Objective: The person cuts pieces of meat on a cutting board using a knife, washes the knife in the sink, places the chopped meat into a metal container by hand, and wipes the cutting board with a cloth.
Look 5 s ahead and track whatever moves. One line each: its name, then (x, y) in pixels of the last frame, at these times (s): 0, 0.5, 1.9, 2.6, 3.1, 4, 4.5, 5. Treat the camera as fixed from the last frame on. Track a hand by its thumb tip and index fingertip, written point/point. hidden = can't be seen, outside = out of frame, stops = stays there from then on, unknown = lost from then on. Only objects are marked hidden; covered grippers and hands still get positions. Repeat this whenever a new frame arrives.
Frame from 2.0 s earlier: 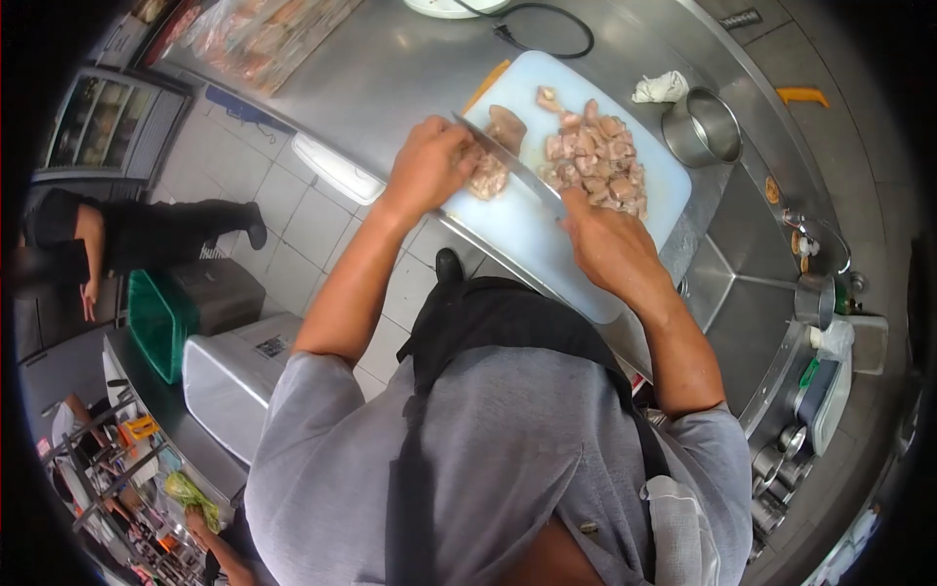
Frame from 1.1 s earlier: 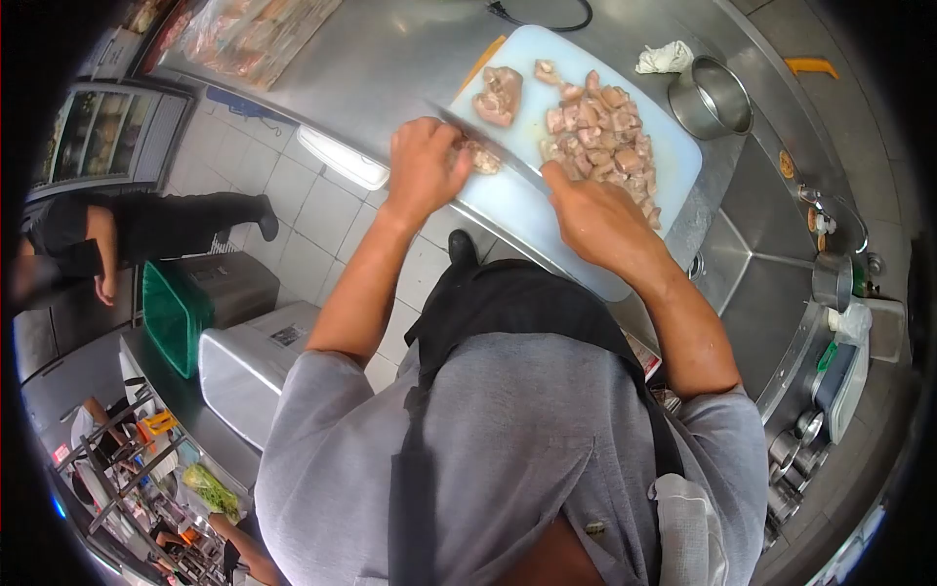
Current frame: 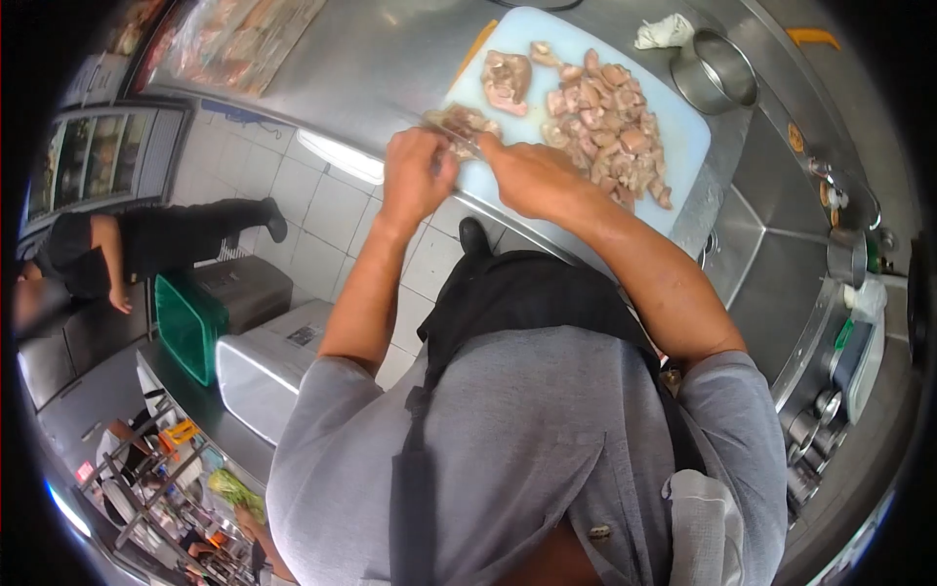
steel cleaver: (457, 136) (490, 154) (547, 149) (503, 127) (509, 150) (486, 144) (515, 146) (555, 200)
slab of meat: (461, 132) (466, 146) (505, 150) (511, 153) (506, 163) (480, 166) hidden hidden
chunk of meat with skin: (505, 81) (505, 81) (505, 81) (505, 81) (505, 81) (505, 81) (505, 81) (523, 73)
left hand: (448, 156)/(445, 149) (445, 182)/(448, 158) (505, 181)/(494, 133) (514, 167)/(504, 140) (499, 163)/(492, 145) (464, 177)/(461, 161) (491, 168)/(486, 161) (527, 73)/(527, 60)
right hand: (508, 169)/(495, 152) (560, 207)/(552, 184) (603, 217)/(594, 193) (565, 192)/(555, 174) (580, 217)/(570, 193) (561, 205)/(547, 183) (569, 198)/(567, 177) (622, 264)/(614, 239)

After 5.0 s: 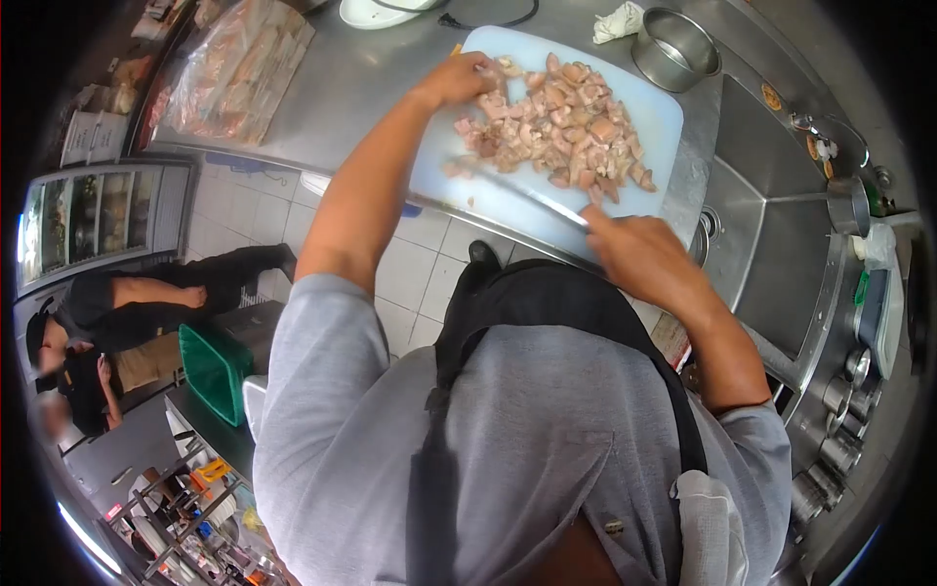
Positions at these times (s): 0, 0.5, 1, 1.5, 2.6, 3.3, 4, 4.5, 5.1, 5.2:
steel cleaver: (530, 196) (524, 154) (493, 133) (470, 128) (477, 157) (476, 168) (504, 201) (504, 201) (488, 169) (502, 156)
chunk of meat with skin: (490, 88) (465, 96) (478, 154) (480, 150) (473, 163) hidden hidden hidden (472, 168) (473, 163)
left hand: (494, 88)/(493, 76) (455, 81)/(447, 61) (452, 158)/(445, 140) (461, 150)/(455, 140) (451, 160)/(446, 151) (464, 173)/(449, 139) (463, 171)/(446, 138) (463, 171)/(447, 141) (461, 168)/(443, 126) (457, 177)/(437, 131)
right hand: (605, 245)/(594, 223) (559, 179)/(558, 156) (567, 184)/(558, 167) (520, 164)/(515, 157) (553, 203)/(543, 188) (505, 181)/(488, 161) unknown

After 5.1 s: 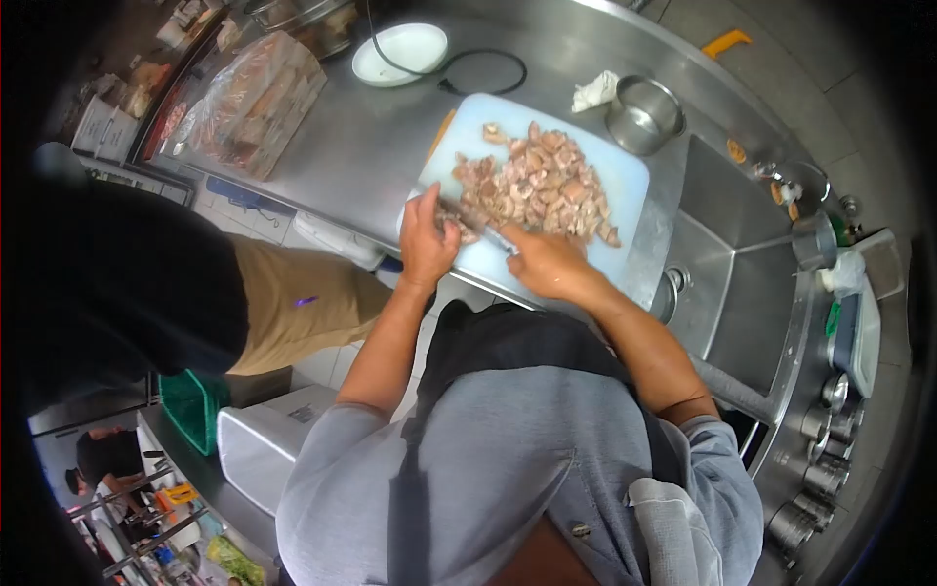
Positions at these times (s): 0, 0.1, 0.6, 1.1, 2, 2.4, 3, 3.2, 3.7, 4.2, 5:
steel cleaver: (471, 223) (484, 211) (527, 191) (532, 187) (504, 210) (510, 205) (508, 215) (483, 195) (480, 213) (475, 222) (467, 218)
chunk of meat with skin: (457, 223) (458, 219) (475, 221) (490, 225) (467, 215) (472, 214) (486, 218) (485, 217) (474, 224) (467, 236) (463, 235)
left hand: (448, 222)/(435, 183) (444, 230)/(429, 187) (457, 240)/(471, 210) (478, 238)/(489, 216) (471, 232)/(461, 217) (475, 243)/(454, 205) (486, 225)/(483, 207) (483, 226)/(480, 208) (469, 226)/(468, 219) (455, 228)/(451, 217) (446, 231)/(443, 219)
right hand: (515, 259)/(509, 236) (530, 260)/(522, 231) (583, 268)/(578, 240) (582, 264)/(579, 234) (560, 263)/(549, 235) (564, 260)/(553, 234) (568, 276)/(560, 249) (533, 243)/(523, 219) (535, 262)/(526, 246) stops

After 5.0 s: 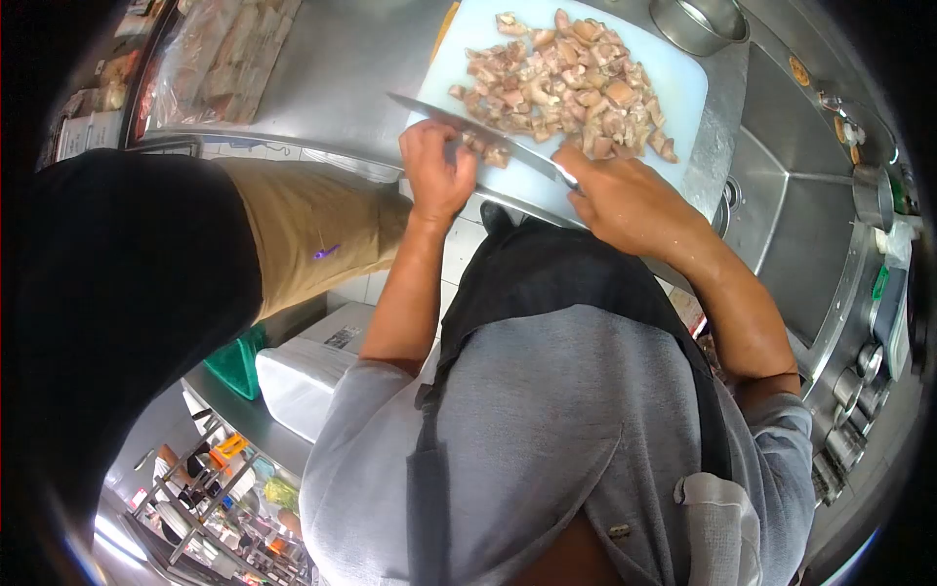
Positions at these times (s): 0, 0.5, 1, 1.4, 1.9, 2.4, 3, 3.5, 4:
steel cleaver: (483, 135) (462, 127) (485, 98) (476, 130) (457, 115) (675, 105) (665, 99) (700, 104) (796, 181)
chunk of meat with skin: (483, 149) (478, 149) (476, 129) (479, 146) (477, 149) hidden hidden hidden hidden
left hand: (461, 147)/(455, 134) (463, 143)/(458, 136) (446, 155)/(435, 138) (450, 135)/(444, 125) (456, 148)/(448, 137) (466, 110)/(467, 95) (450, 56)/(444, 25) (702, 396)/(759, 330) (639, 75)/(643, 50)
right hand: (580, 193)/(562, 162) (546, 180)/(531, 156) (559, 158)/(543, 126) (570, 186)/(558, 157) (539, 165)/(523, 138) (706, 216)/(712, 182) (697, 212)/(705, 183) (720, 217)/(735, 192) (776, 260)/(789, 268)

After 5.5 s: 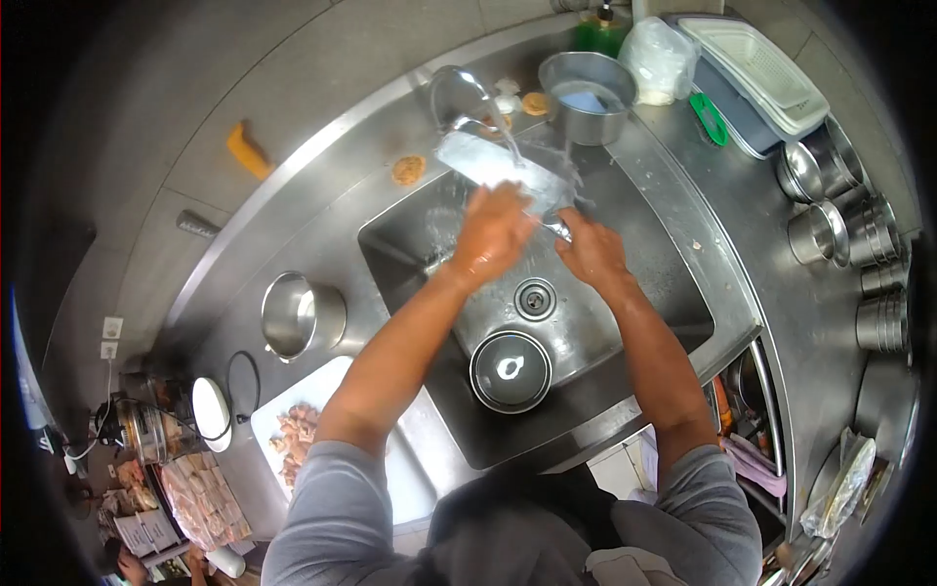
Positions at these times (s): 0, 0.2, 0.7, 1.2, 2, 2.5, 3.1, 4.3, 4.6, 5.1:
steel cleaver: (505, 173) (494, 182) (553, 201) (568, 186) (211, 153) (222, 193) (228, 218) (214, 198) stops
pile of chopped meat: (296, 437) (296, 437) (296, 437) (296, 437) (296, 437) (296, 437) (296, 437) (259, 485) (248, 481) (248, 481)
handful of chopped meat: hidden hidden hidden hidden hidden hidden hidden (305, 419) (240, 307) (300, 316)
left hand: (533, 215)/(526, 194) (545, 229)/(540, 197) (539, 198)/(521, 154) (521, 123)/(504, 96) (481, 414)/(476, 373) (324, 505)/(311, 494) (312, 522)/(302, 518) (267, 445)/(249, 443) (215, 344)/(192, 347) (219, 332)/(239, 314)
right hand: (562, 241)/(565, 220) (562, 246)/(561, 226) (561, 243)/(557, 244) (601, 265)/(597, 256) (180, 106)/(175, 99) (190, 173)/(177, 169) (210, 215)/(198, 217) (260, 419)/(258, 416) (204, 310)/(203, 309) (365, 205)/(370, 193)

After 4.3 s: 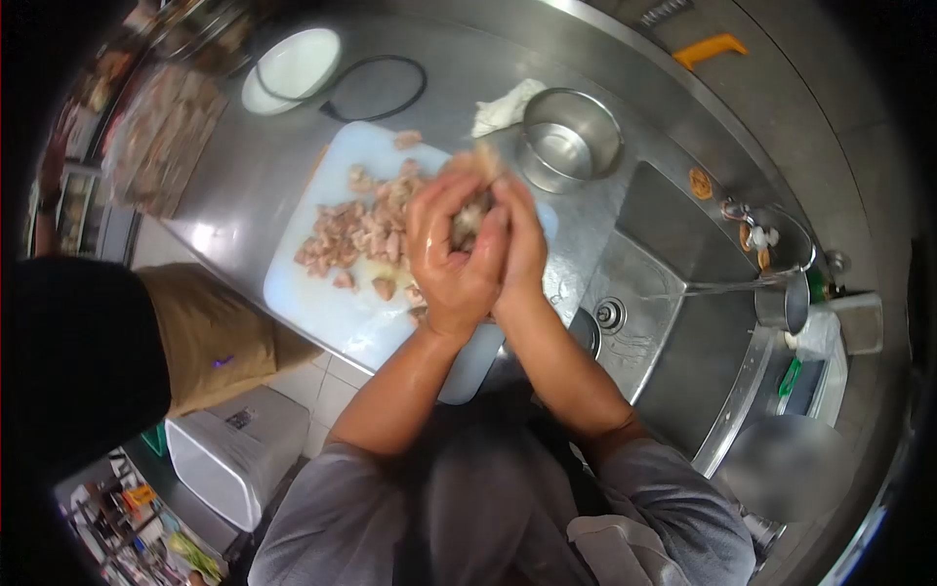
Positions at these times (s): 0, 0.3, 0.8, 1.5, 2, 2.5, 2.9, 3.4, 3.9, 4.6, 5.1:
pile of chopped meat: (403, 234) (410, 218) (410, 218) (410, 218) (395, 242) (376, 245) (377, 263) (393, 283) (376, 262) (365, 233) (489, 117)
handful of chopped meat: (471, 212) (616, 92) (567, 143) stops
left hand: (496, 215)/(476, 183) (650, 109)/(643, 72) (585, 72)/(580, 80) (320, 203)/(315, 193) (355, 261)/(313, 232) (360, 241)/(326, 212) (351, 243)/(328, 213) (348, 242)/(327, 215) (348, 245)/(330, 217) (386, 207)/(374, 165) (490, 98)/(484, 81)
right hand: (505, 177)/(484, 164) (658, 73)/(640, 59) (705, 185)/(708, 181) (780, 228)/(772, 223) (758, 221)/(757, 218) (443, 181)/(439, 170) (465, 179)/(464, 159) (482, 210)/(492, 187) outside (389, 162)/(384, 166) (536, 88)/(511, 85)

